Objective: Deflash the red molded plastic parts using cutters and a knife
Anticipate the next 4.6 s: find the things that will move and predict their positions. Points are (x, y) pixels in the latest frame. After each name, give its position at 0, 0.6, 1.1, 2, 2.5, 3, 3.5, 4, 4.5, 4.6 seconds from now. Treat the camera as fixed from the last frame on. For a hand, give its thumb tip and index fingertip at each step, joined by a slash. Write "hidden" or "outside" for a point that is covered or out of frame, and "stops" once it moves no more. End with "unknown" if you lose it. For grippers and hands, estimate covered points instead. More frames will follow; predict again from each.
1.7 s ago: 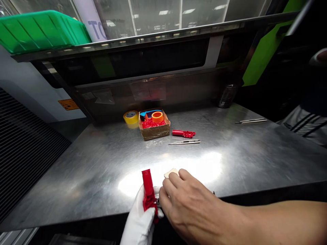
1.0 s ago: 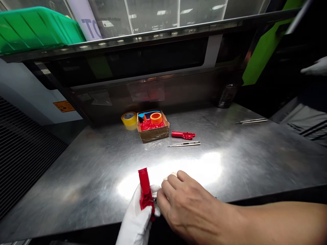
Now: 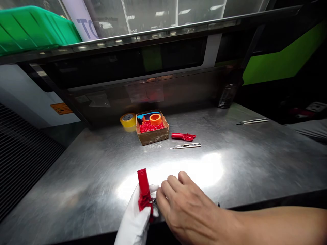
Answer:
red molded plastic part: (145, 193) (145, 192) (144, 189) (140, 172) (129, 144) (138, 171) (133, 168) (135, 169) (138, 170) (138, 170)
red molded plastic part: (183, 137) (183, 137) (183, 137) (183, 137) (183, 137) (183, 137) (183, 137) (181, 132) (156, 182) (155, 183)
beige-handled cutters: (155, 201) (155, 201) (155, 199) (161, 190) (182, 181) (184, 175) (190, 132) (189, 130) (174, 176) (177, 172)
left hand: (157, 201)/(155, 185) (158, 202)/(156, 185) (155, 198)/(154, 182) (141, 168)/(144, 163) (127, 142)/(131, 137) (137, 168)/(143, 164) (137, 162)/(138, 159) unknown
right hand: (168, 209)/(169, 208) (168, 208)/(169, 210) (166, 210)/(168, 207) (172, 199)/(171, 193) (190, 188)/(190, 185) (186, 183)/(187, 178) (195, 137)/(193, 135) (187, 134)/(190, 131) (178, 192)/(174, 178) (181, 187)/(177, 175)

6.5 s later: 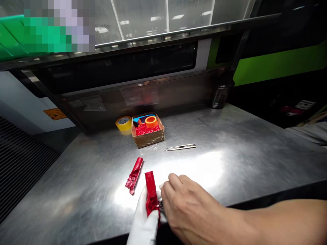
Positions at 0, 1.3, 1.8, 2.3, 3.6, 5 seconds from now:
red molded plastic part: (152, 196) (149, 186) hidden hidden (127, 113) (133, 199)
beige-handled cutters: (162, 204) (158, 192) (156, 189) (156, 190) (198, 159) (202, 173)
silver utility knife: (181, 147) (181, 147) (181, 147) (181, 147) (181, 147) (179, 155)
left hand: (160, 205)/(153, 182) (160, 195)/(158, 183) unknown
right hand: (172, 217)/(179, 213) (169, 200)/(170, 203) (168, 196)/(167, 197) (166, 200)/(168, 198) (199, 165)/(198, 162) (187, 158)/(187, 163)

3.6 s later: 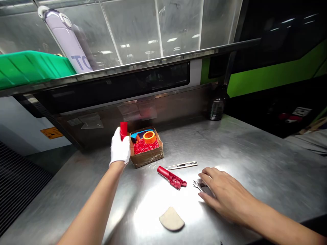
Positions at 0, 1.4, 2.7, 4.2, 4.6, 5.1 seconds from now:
red molded plastic part: (124, 132) (128, 242) outside outside outside outside
beige-handled cutters: (201, 186) (207, 214) (207, 214) (207, 214) (204, 201) outside
silver utility knife: (182, 165) (180, 179) outside (175, 192) (181, 193) (181, 193)
left hand: (131, 136)/(125, 127) (124, 229)/(131, 217) outside/(139, 226) outside/(137, 223) outside/(138, 221) outside/(139, 224)
right hand: (204, 189)/(203, 184) (189, 182)/(189, 188) outside (190, 199)/(182, 189) (217, 206)/(213, 179) outside

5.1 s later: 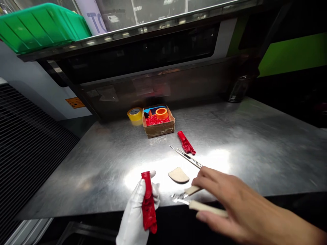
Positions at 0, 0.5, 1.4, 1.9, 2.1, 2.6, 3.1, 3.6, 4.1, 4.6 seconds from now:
beige-handled cutters: (193, 200) (168, 213) (170, 208) (169, 206) (169, 205) (170, 207) (170, 207) (168, 206) (168, 202) (173, 192)
left hand: (144, 180)/(151, 171) (149, 182)/(152, 173) (152, 180)/(157, 171) stops
right hand: (203, 209)/(195, 193) (175, 227)/(175, 208) (172, 215)/(176, 206) (172, 210)/(174, 204) (173, 210)/(174, 204) (171, 215)/(175, 205) (171, 213)/(174, 202) (171, 214)/(175, 207) (170, 212)/(174, 206) (175, 205)/(180, 198)

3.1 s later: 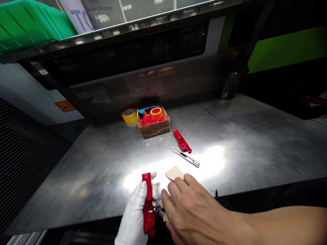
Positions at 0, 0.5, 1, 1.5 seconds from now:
beige-handled cutters: (163, 212) (162, 211) (162, 207) (166, 197)
left hand: (145, 183)/(151, 173) (143, 181)/(147, 171) (145, 180)/(146, 169) (144, 178)/(148, 171)
right hand: (168, 216)/(170, 204) (168, 216)/(172, 208) (167, 214)/(171, 208) (172, 207)/(177, 199)

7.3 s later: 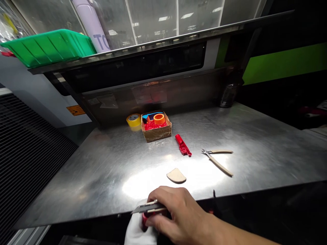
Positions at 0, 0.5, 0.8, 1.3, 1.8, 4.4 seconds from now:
red molded plastic part: (145, 219) (146, 219) (146, 219) (147, 219) (148, 223) (148, 227)
silver utility knife: (151, 208) (158, 204) (158, 207) (167, 213) (167, 217) (158, 209)
right hand: (151, 225)/(151, 215) (165, 201)/(172, 208) (166, 207)/(173, 216) (163, 228)/(170, 220) (161, 225)/(164, 223) (173, 211)/(170, 214)

